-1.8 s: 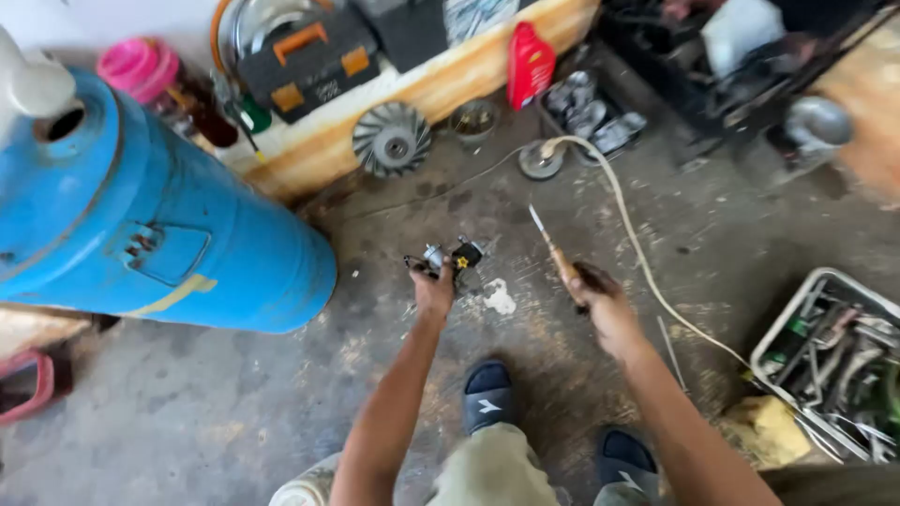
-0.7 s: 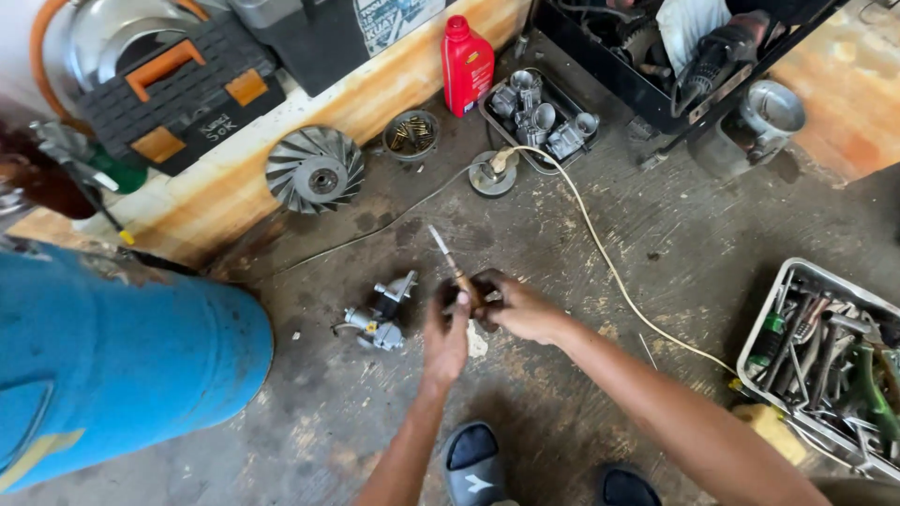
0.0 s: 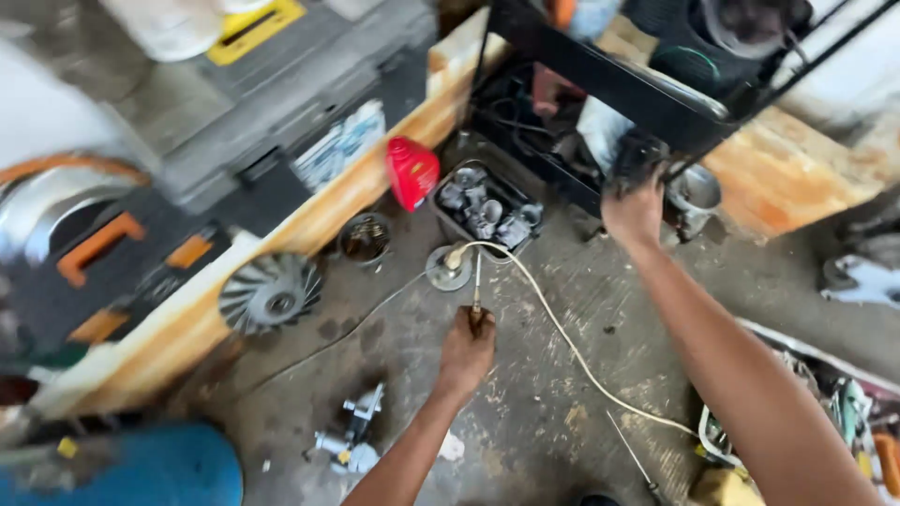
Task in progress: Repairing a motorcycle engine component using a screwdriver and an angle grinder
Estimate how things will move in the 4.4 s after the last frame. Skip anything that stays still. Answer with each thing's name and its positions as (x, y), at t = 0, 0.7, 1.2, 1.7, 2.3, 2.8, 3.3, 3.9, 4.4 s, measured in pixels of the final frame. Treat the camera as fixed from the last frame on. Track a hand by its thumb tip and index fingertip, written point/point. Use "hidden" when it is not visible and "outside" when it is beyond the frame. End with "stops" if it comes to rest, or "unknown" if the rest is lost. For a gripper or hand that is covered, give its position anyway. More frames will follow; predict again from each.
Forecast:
wooden-handled screwdriver: (477, 306) (478, 341) (472, 328) (490, 295) (469, 287) (464, 326) hidden hidden (475, 344)
red and black angle grinder: (636, 157) (607, 134) (612, 135) (631, 144) (660, 175) (646, 244) (663, 273) (673, 279) (654, 295)
white plastic bag: (602, 134) (602, 134) (602, 134) (602, 134) (602, 134) (602, 134) (574, 168) (624, 158) (641, 156)
left hand: (492, 316)/(481, 321) (489, 352)/(487, 361) (486, 333)/(486, 342) (509, 304)/(502, 312) (485, 299)/(485, 299) (469, 345)/(460, 334) (510, 205)/(500, 223) (567, 188)/(555, 201) (578, 274)/(577, 298)
right hand: (609, 180)/(631, 166) (601, 149)/(641, 133) (604, 167)/(645, 129) (600, 144)/(645, 142) (597, 204)/(635, 177) (595, 294)/(627, 257) (625, 336)/(654, 296) (653, 358)/(672, 319) (601, 375)/(623, 323)

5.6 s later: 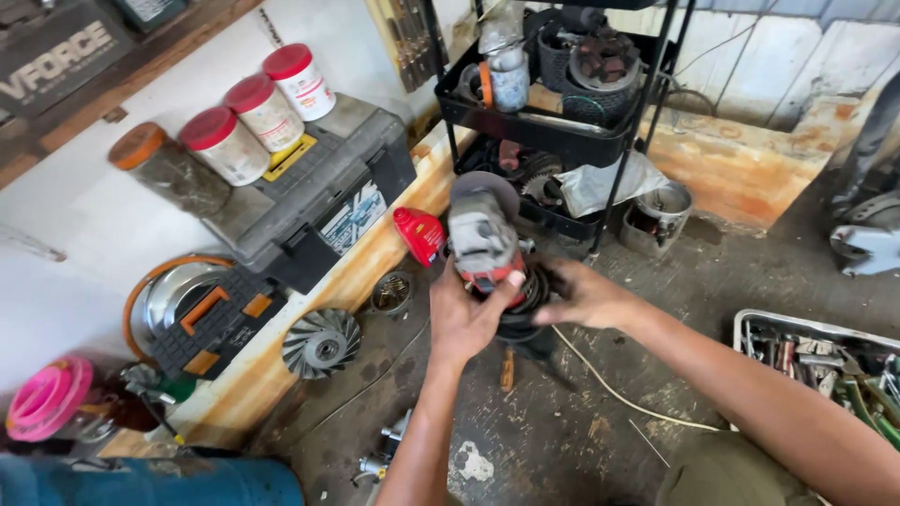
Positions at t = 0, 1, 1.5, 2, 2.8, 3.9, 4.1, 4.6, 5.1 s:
red and black angle grinder: (495, 260) (378, 279) (396, 299) (448, 318) (321, 354) (175, 412) (113, 453) (138, 466) (284, 410)
left hand: (520, 282)/(485, 259) (396, 281)/(361, 261) (439, 299)/(379, 275) (500, 353)/(437, 304) (270, 336)/(284, 328) (111, 445)/(152, 377) (34, 499)/(75, 412) outside/(105, 420) (309, 397)/(253, 388)
right hand: (533, 317)/(520, 269) (571, 344)/(577, 373) (614, 392)/(605, 369) (537, 358)/(530, 342) (597, 363)/(584, 330) (721, 297)/(733, 306) (792, 298)/(799, 297) (761, 316)/(774, 322) (632, 364)/(639, 371)

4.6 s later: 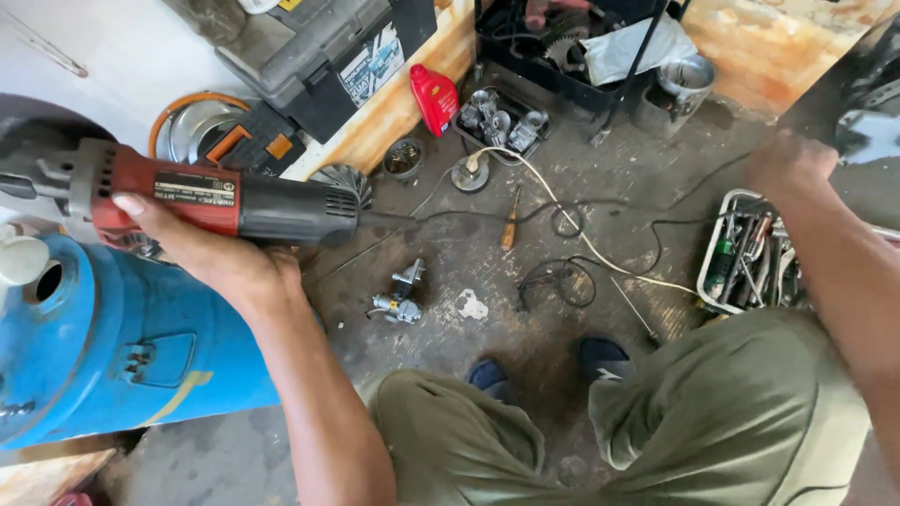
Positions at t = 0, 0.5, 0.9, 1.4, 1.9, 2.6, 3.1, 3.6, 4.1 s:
red and black angle grinder: (190, 197) (317, 182) (337, 176) (385, 179) (405, 188) (409, 183) (409, 179) (414, 165) (391, 173)
white power cord with plug: (472, 162) (472, 162) (472, 162) (460, 135) (461, 155) (467, 167) (476, 147) (539, 141) (539, 141)
left hand: (125, 206)/(148, 157) (342, 168)/(285, 160) (360, 150)/(312, 154) (415, 180)/(376, 175) (426, 180)/(396, 191) (428, 174)/(402, 184) (428, 170)/(402, 181) (435, 157)/(405, 156) (411, 166)/(379, 159)
right hand: (766, 169)/(776, 176) (635, 207)/(640, 213) (532, 187)/(533, 183) (470, 156)/(463, 152) (466, 178)/(462, 173) (477, 195)/(461, 175) (476, 180)/(471, 158) (532, 223)/(529, 217) (522, 282)/(524, 274)

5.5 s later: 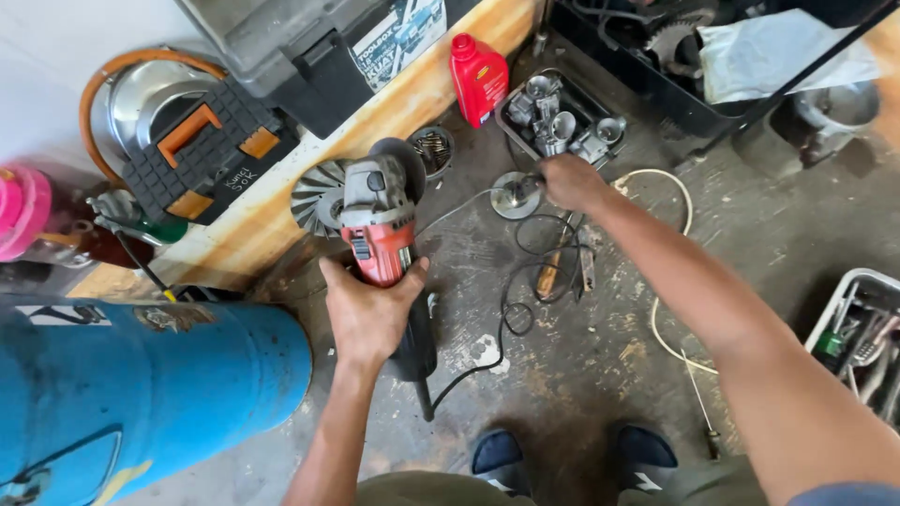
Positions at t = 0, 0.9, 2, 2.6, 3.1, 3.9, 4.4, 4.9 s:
wooden-handled screwdriver: (551, 264) (551, 264) (551, 264) (537, 262) (550, 327) (697, 483) (649, 433) (586, 431)
red and black angle grinder: (390, 260) (387, 268) hidden (759, 292) (813, 342) (793, 413) (809, 415) outside
left hand: (426, 273)/(360, 266) (430, 268)/(367, 271) (541, 205)/(520, 192) (540, 272)/(531, 263) (602, 340)/(590, 349) outside/(711, 480) (696, 464)/(621, 431) (578, 431)/(551, 404)
right hand: (542, 188)/(550, 185) (526, 209)/(530, 201) unknown

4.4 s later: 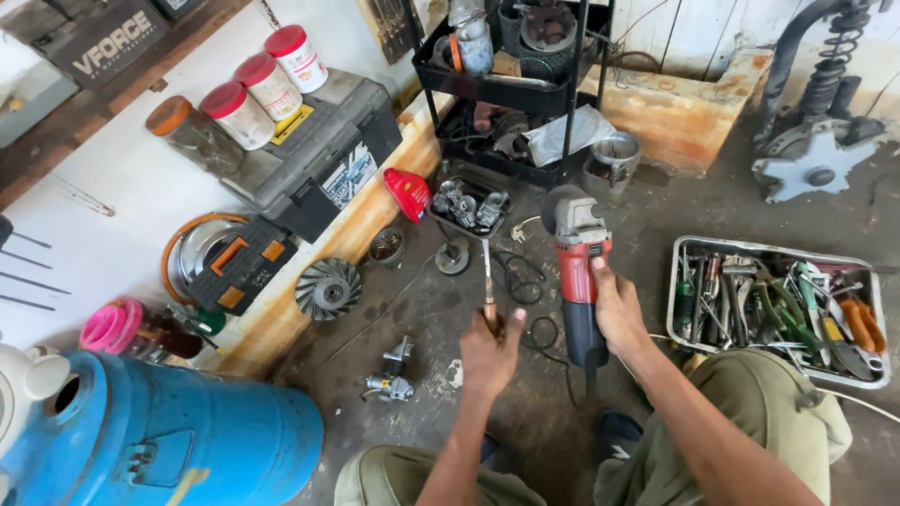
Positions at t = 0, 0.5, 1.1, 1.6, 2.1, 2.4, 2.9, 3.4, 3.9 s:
wooden-handled screwdriver: (489, 298) (445, 293) (442, 305) (443, 308) (443, 310) (444, 310) (443, 309) (445, 309) (435, 305)
red and black angle grinder: (581, 274) (581, 285) (550, 304) (545, 307) (541, 306) (541, 306) (540, 305) (541, 307) (548, 301)
left hand: (525, 313)/(499, 327) (454, 311)/(443, 310) (447, 322)/(430, 320) (449, 324)/(431, 322) (450, 326)/(432, 324) (450, 327)/(433, 324) (450, 326)/(433, 323) (450, 327)/(432, 324) (441, 324)/(424, 321)
right hand: (588, 258)/(578, 288) (553, 301)/(572, 283) (533, 340)/(553, 311) (533, 345)/(549, 313) (533, 342)/(549, 311) (530, 341)/(548, 307) (528, 341)/(544, 306) (530, 342)/(545, 309) (534, 338)/(553, 303)

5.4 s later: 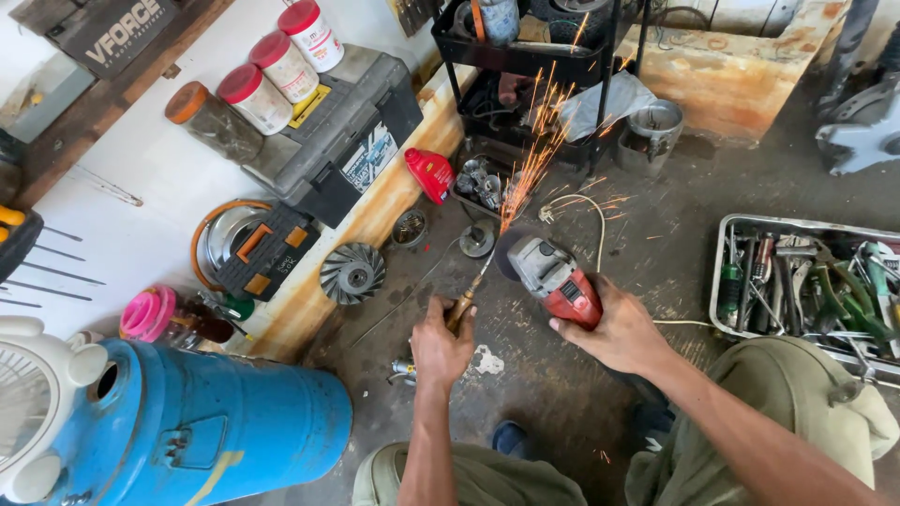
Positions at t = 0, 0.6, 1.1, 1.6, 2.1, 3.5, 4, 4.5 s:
red and black angle grinder: (567, 292) (566, 292) (577, 281) (591, 277) (596, 277) (572, 297) stops
left hand: (475, 314)/(456, 310) (474, 313)/(456, 310) (467, 312)/(455, 308) (466, 314)/(472, 305) (472, 318)/(481, 309) (454, 305)/(463, 317) stops
right hand: (553, 329)/(572, 289) (554, 329)/(572, 288) (561, 318)/(586, 282) (568, 307)/(597, 278) (570, 308)/(602, 280) (562, 331)/(583, 283) stops

